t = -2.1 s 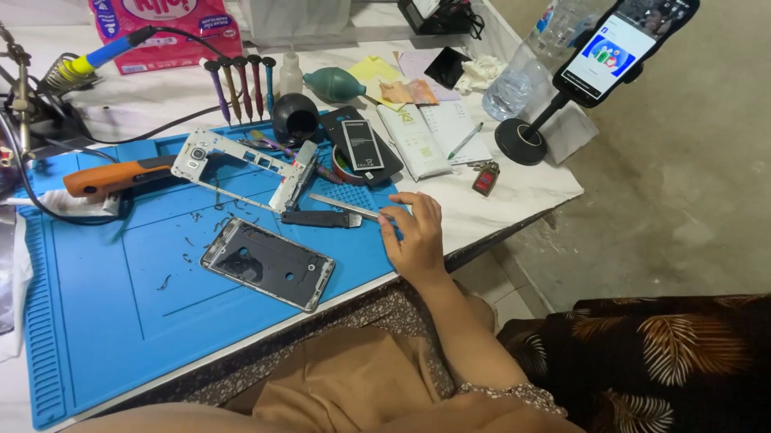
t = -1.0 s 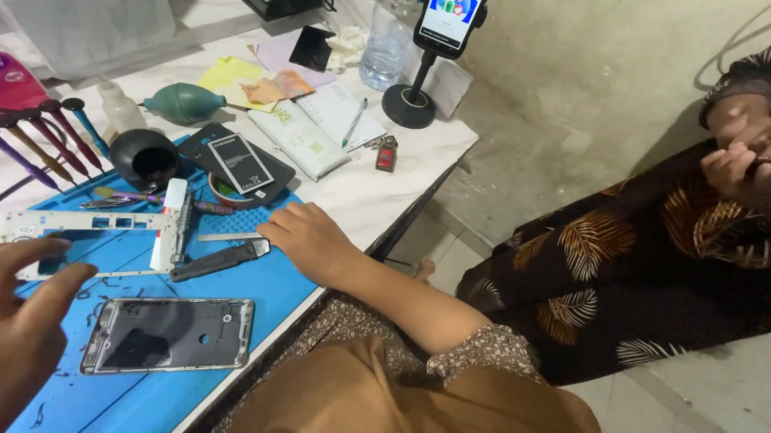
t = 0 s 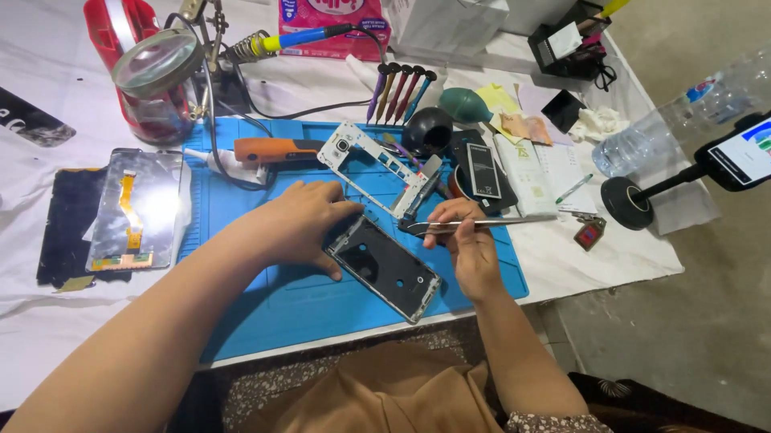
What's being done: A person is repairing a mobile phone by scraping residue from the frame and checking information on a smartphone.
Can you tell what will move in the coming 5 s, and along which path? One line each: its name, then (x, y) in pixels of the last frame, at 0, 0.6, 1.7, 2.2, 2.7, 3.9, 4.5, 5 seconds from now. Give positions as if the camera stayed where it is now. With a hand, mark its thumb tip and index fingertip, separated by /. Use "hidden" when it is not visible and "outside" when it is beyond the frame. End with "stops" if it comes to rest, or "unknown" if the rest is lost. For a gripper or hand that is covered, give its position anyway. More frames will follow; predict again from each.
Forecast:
metal tweezers: (479, 223) (509, 270) (488, 280) (488, 275) (473, 289) (468, 277) (462, 278) (460, 288)
left hand: (337, 281)/(353, 209) (359, 291)/(348, 222) (348, 286)/(355, 231) (350, 285)/(356, 230) (352, 285)/(358, 231) (359, 288)/(359, 228) stops
right hand: (473, 220)/(443, 223) (460, 248)/(471, 251) (442, 254)/(451, 261) (440, 252)/(450, 259) (433, 253)/(436, 259) (423, 247)/(429, 252) (426, 246)/(431, 251) (427, 248)/(425, 253)

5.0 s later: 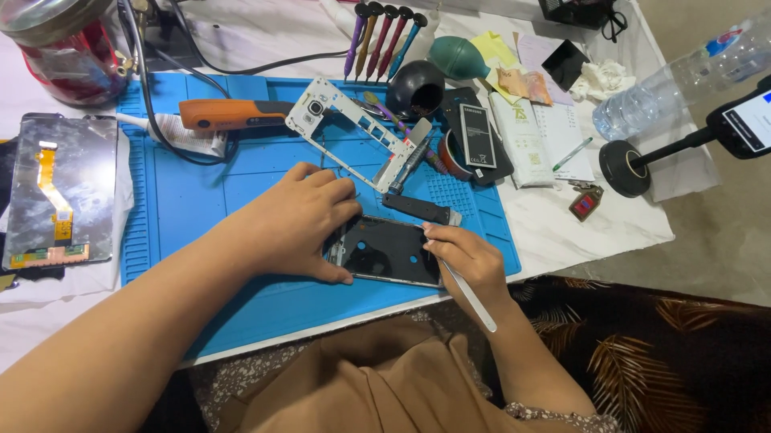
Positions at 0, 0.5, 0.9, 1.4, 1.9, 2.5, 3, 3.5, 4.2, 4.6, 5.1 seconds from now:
metal tweezers: (461, 284) (461, 285) (474, 283) (433, 249) (431, 231) (439, 227) (430, 193) (429, 191) (427, 194) (430, 199) (431, 200)
black phone chassis with silver rim: (387, 251) (385, 252) (394, 252) (397, 254) (395, 253) (393, 253) (401, 253) stops
left hand: (351, 284)/(352, 212) (351, 283)/(351, 211) (346, 283)/(359, 209) (347, 268)/(371, 179) (353, 279)/(379, 169) (351, 280)/(384, 173) (346, 273)/(381, 168) (345, 272)/(380, 169) stops
right hand: (425, 240)/(423, 245) (429, 241)/(425, 248) (424, 244)/(429, 245) (376, 233)/(379, 229) (374, 221)/(385, 224) (374, 229)/(387, 227) (374, 217)/(382, 210) (373, 216)/(381, 210) (371, 223)/(378, 216) (374, 227)/(388, 216) (374, 225)/(388, 215)

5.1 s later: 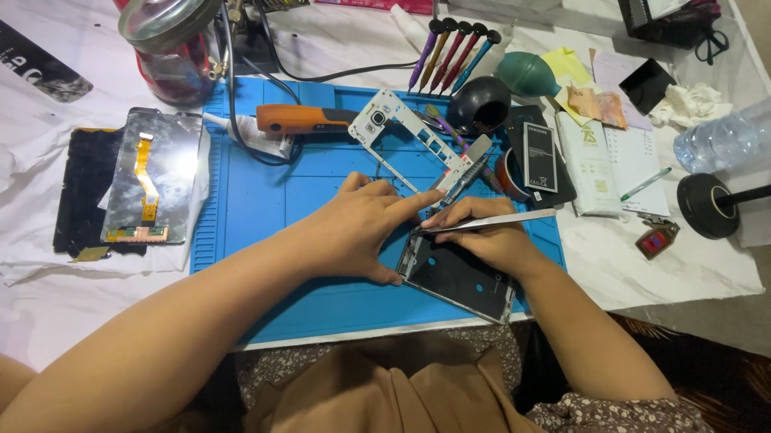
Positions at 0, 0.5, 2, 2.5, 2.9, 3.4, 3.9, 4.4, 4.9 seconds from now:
metal tweezers: (488, 221) (487, 218) (510, 190) (486, 271) (485, 261) (505, 234) (489, 266) (494, 259) (484, 257)
left hand: (393, 281)/(439, 191) (393, 282)/(437, 192) (391, 282)/(431, 193) (404, 273)/(420, 212) (400, 272)/(424, 206) (399, 274)/(422, 202) (408, 213)/(401, 218) (397, 237)/(399, 213) (396, 279)/(408, 226)
right hand: (427, 240)/(442, 232) (425, 238)/(440, 230) (455, 199)/(473, 197) (425, 256)/(441, 254) (429, 246)/(442, 253) (445, 218)/(462, 225) (430, 238)/(442, 243) (438, 270)/(453, 258) (433, 270)/(445, 260)

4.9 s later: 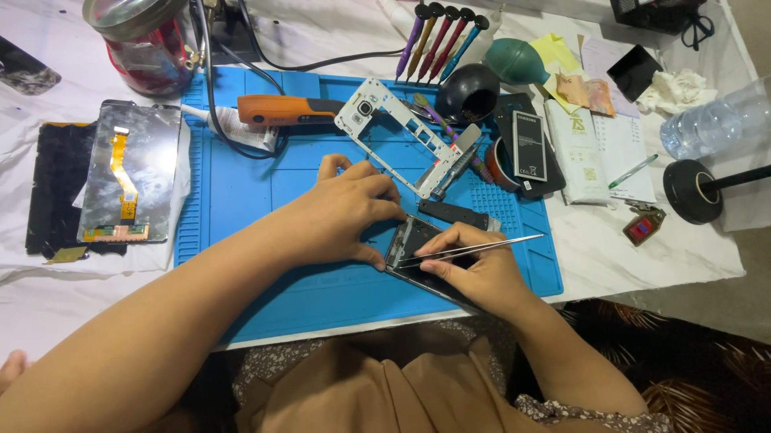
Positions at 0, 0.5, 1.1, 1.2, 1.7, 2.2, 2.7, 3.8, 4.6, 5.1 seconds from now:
metal tweezers: (472, 249) (486, 249) (481, 251) (481, 250) (484, 244) (498, 255) (525, 263) (519, 281) (510, 286) (505, 286)
left hand: (384, 274)/(396, 219) (401, 254)/(389, 238) (356, 177)/(365, 175) (359, 180)/(369, 176) (397, 254)/(397, 234) (396, 245)/(405, 238) (403, 242)/(409, 239) (403, 231)/(408, 231) (411, 239)/(410, 232) (409, 238)/(411, 233)
right hand: (421, 263)/(433, 253) (421, 245)/(437, 240) (427, 249)/(439, 246) (426, 248)/(439, 245) (428, 245)/(440, 244) (440, 250)/(457, 248) (462, 252)/(480, 250) (456, 280)/(471, 280) (452, 285)/(467, 284) (446, 288)/(461, 282)

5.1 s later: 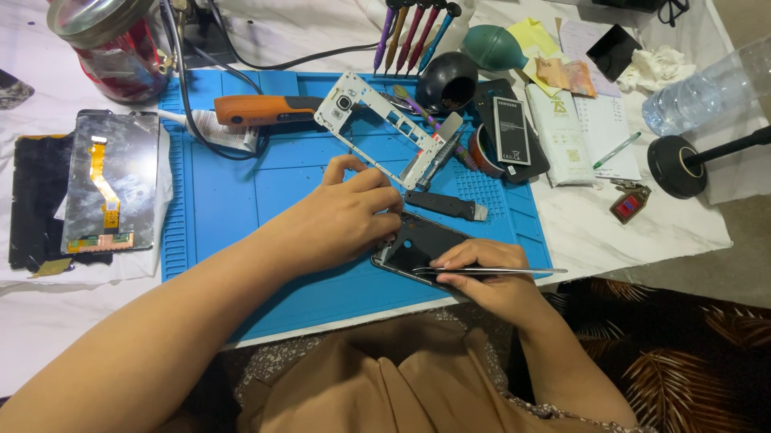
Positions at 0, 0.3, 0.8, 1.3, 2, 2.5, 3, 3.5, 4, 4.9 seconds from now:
metal tweezers: (490, 271) (486, 266) (473, 255) (430, 271) (460, 199) (462, 188) (468, 190) (472, 195) (468, 195) (468, 201)
left hand: (393, 230)/(395, 225) (395, 235)/(394, 228) (395, 232)/(389, 224) (357, 187)/(359, 187) (336, 171)/(338, 161) (361, 177)/(352, 170) (367, 191)/(365, 186) (371, 200)/(370, 196) (378, 266)/(374, 217) (382, 270)/(373, 219)
right hand: (433, 276)/(446, 270) (430, 271)/(443, 267) (403, 240)/(412, 243) (389, 219)/(391, 224) (412, 204)/(414, 194) (411, 190)/(411, 186) (418, 190)/(419, 188) (427, 188)/(426, 193) (421, 196)/(423, 199) (415, 199)/(418, 199)

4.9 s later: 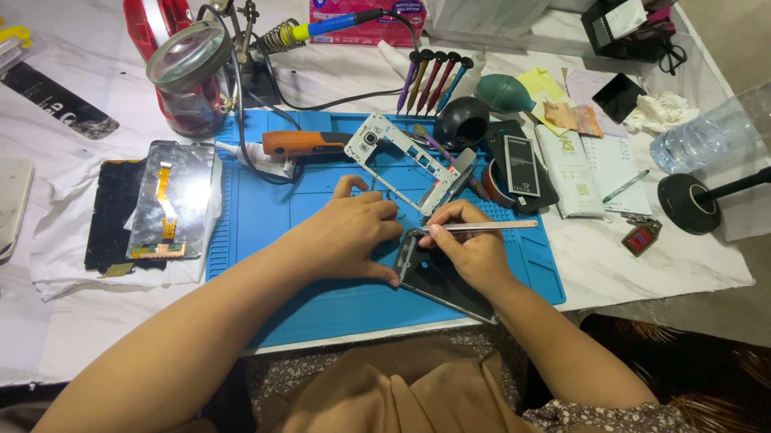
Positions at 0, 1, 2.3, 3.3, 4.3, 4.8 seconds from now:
metal tweezers: (479, 226) (492, 223) (478, 234) (479, 242) stops
left hand: (399, 287)/(392, 241) (399, 286)/(391, 238) (394, 290)/(390, 230) stops
right hand: (430, 223)/(434, 224) (445, 213)/(444, 214) (432, 225)/(433, 231) (428, 234)/(429, 240) (429, 235)/(429, 239) (425, 238)/(427, 246)

